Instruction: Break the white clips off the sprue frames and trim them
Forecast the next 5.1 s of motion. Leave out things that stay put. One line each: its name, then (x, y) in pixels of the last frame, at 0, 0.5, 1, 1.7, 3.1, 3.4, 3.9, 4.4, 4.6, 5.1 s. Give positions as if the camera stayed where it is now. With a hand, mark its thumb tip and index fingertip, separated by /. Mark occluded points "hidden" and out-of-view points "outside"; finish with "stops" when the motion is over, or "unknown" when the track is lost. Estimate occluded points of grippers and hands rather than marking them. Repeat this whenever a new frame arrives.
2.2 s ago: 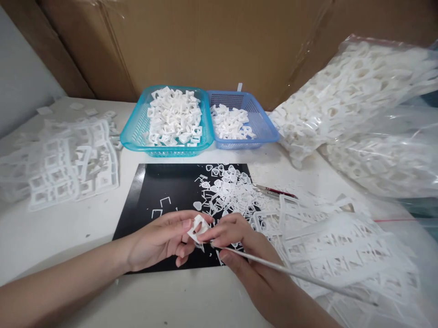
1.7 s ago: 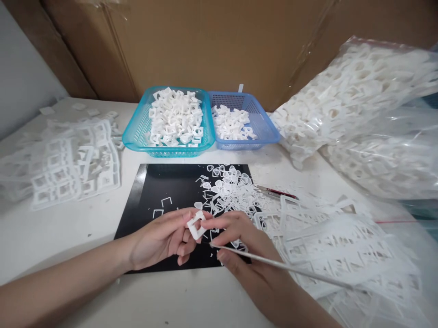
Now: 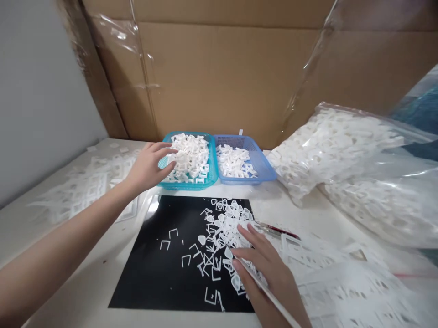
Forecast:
white-handled craft knife: (267, 293) (259, 285) (252, 277) (276, 307) (286, 324) (286, 318) (273, 323) outside (271, 324) (265, 323)
white square plastic clip: hidden hidden (89, 183) (160, 269) (220, 251) stops
white sprue frame with clips: (96, 190) (89, 190) (78, 202) (106, 230) (124, 240) stops
left hand: (176, 163)/(177, 154) (120, 211)/(120, 196) (94, 183)/(94, 178) (162, 257)/(168, 262) (215, 252)/(225, 239) stops

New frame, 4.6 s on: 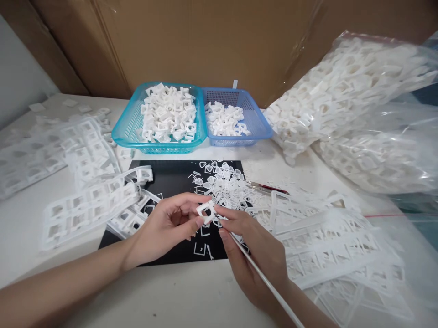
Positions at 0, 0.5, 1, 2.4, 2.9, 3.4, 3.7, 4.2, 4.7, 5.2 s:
white-handled craft knife: (260, 274) (253, 272) (274, 274) (280, 267) (266, 273) (258, 281) (257, 281) (307, 257) (284, 270) (265, 281)
white square plastic clip: (207, 212) (205, 212) (205, 212) (202, 216) (208, 220) (214, 237) (214, 239) (209, 228) (213, 232) (213, 232)
left hand: (204, 217)/(212, 200) (202, 215)/(211, 201) (204, 216)/(209, 202) (200, 223)/(206, 207) (207, 232)/(206, 219) (209, 233)/(212, 221) (208, 235)/(223, 225) (210, 225)/(219, 217) (209, 231)/(228, 218) (208, 234)/(228, 213)
right hand: (228, 231)/(218, 228) (224, 231)/(215, 229) (230, 233)/(223, 225) (240, 240)/(235, 230) (234, 223)/(229, 223) (223, 229)/(243, 247) (222, 226)/(246, 242) (304, 236)/(248, 199) unknown

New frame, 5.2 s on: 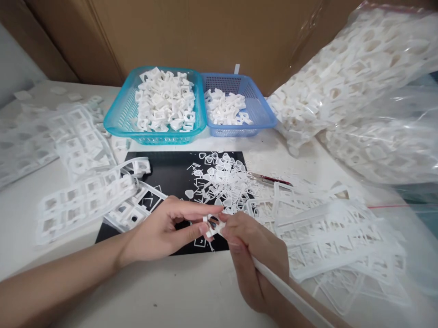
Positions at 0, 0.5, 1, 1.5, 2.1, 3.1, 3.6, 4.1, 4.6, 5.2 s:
white-handled craft knife: (270, 276) (270, 281) (254, 281) (252, 281) (251, 287) (246, 288) (253, 284) (274, 266) (390, 223) (309, 238)
partly emptied white sprue frame: (135, 206) (135, 206) (135, 206) (135, 206) (135, 206) (135, 206) (135, 206) (135, 206) (139, 214) (131, 236)
left hand: (208, 226)/(229, 205) (207, 228)/(229, 211) (207, 225)/(227, 207) (208, 225)/(228, 206) (206, 225)/(226, 206) (207, 224)/(224, 207) (207, 223)/(226, 206) (210, 221)/(216, 185) (132, 230)/(147, 215) (130, 159)/(124, 168)
right hand: (232, 237)/(219, 245) (232, 244)/(224, 251) (228, 245)/(216, 248) (227, 251)/(215, 255) (222, 255)/(209, 258) (223, 255)/(210, 252) (231, 258)/(214, 248) (221, 216)/(236, 231) (346, 181)/(338, 181) (242, 191)/(238, 186)

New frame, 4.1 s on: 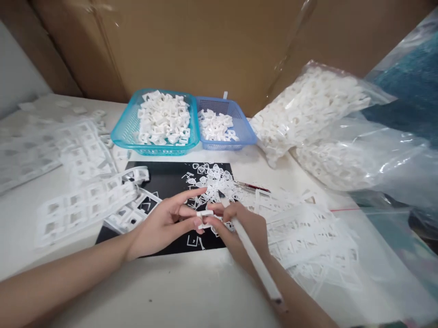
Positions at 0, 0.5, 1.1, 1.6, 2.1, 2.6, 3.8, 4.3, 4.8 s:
white-handled craft knife: (250, 250) (328, 215) (267, 221) (227, 231) (245, 208) (224, 206) (230, 239) (223, 244) (215, 256)
white square plastic clip: hidden hidden (132, 169) (179, 200) (204, 195) (185, 205) stops
white square plastic clip: hidden hidden hidden (164, 237) (161, 203) hidden (154, 188) stops
white sprue frame with clips: (88, 209) (88, 209) (97, 210) (112, 200) (84, 199) (101, 195) stops
partly emptied white sprue frame: (132, 211) (138, 216) (135, 231) (135, 231) (123, 214) (106, 218) stops
left hand: (202, 219)/(207, 190) (132, 231)/(146, 217) (137, 167)/(131, 175) (178, 185)/(170, 193) (155, 176)/(153, 181) (186, 211)/(190, 198) (184, 209)/(183, 198) (183, 212)/(186, 203) (186, 209)/(185, 202)
right hand: (210, 214)/(222, 225) (299, 185)/(298, 186) (225, 190)/(223, 189) (193, 214)/(191, 221) (217, 196)/(217, 204) (211, 200)/(212, 210) (200, 217)/(197, 216) (196, 220)/(190, 222) (197, 221)/(182, 216)

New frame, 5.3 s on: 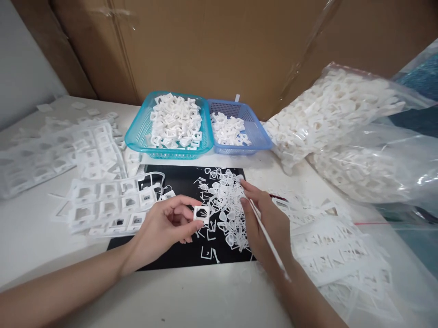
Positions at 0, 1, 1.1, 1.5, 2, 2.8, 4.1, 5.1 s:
white-handled craft knife: (267, 237) (252, 256) (252, 256) (243, 273) (276, 232) (268, 243) (242, 265) (262, 249)
white square plastic clip: (201, 215) (198, 218) (198, 219) (199, 220) (199, 215) (203, 215) (197, 227) (207, 227)
left hand: (202, 220)/(199, 209) (203, 223)/(210, 211) (203, 223)/(210, 211) (203, 223)/(210, 215) (200, 219)/(206, 207) (201, 222)/(206, 205) (206, 228)/(206, 213) (198, 214)/(201, 209)
right hand: (246, 202)/(240, 195) (212, 237)/(209, 235) (212, 236)/(209, 234) (215, 236)/(203, 239) (249, 201)/(246, 200) (225, 223)/(215, 214) (206, 230)/(205, 232) (213, 219)/(212, 234)

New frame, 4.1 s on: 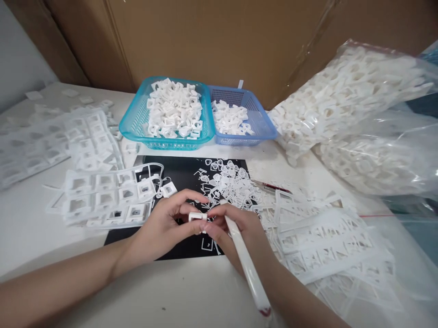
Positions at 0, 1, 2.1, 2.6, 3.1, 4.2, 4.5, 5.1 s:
white-handled craft knife: (245, 258) (266, 242) (250, 256) (223, 265) (301, 246) (239, 250) (230, 259) (239, 239)
white square plastic clip: (198, 220) (207, 219) hidden hidden hidden hidden hidden hidden
white square plastic clip: (168, 190) (168, 190) (192, 207) (192, 210) (193, 208) (191, 216) stops
white sprue frame with clips: (110, 191) (110, 191) (125, 194) (124, 196) stops
left hand: (207, 220)/(207, 205) (198, 207)/(201, 201) (192, 210)/(193, 202) (192, 215)/(194, 205) (192, 211)/(197, 199) (192, 220)/(197, 212) stops
right hand: (206, 223)/(206, 225) (214, 212)/(213, 227) (210, 220)/(202, 219) (205, 226)/(192, 215) (238, 205)/(233, 202) (195, 224)/(195, 231) (197, 228)/(193, 232) (197, 227)/(195, 231)

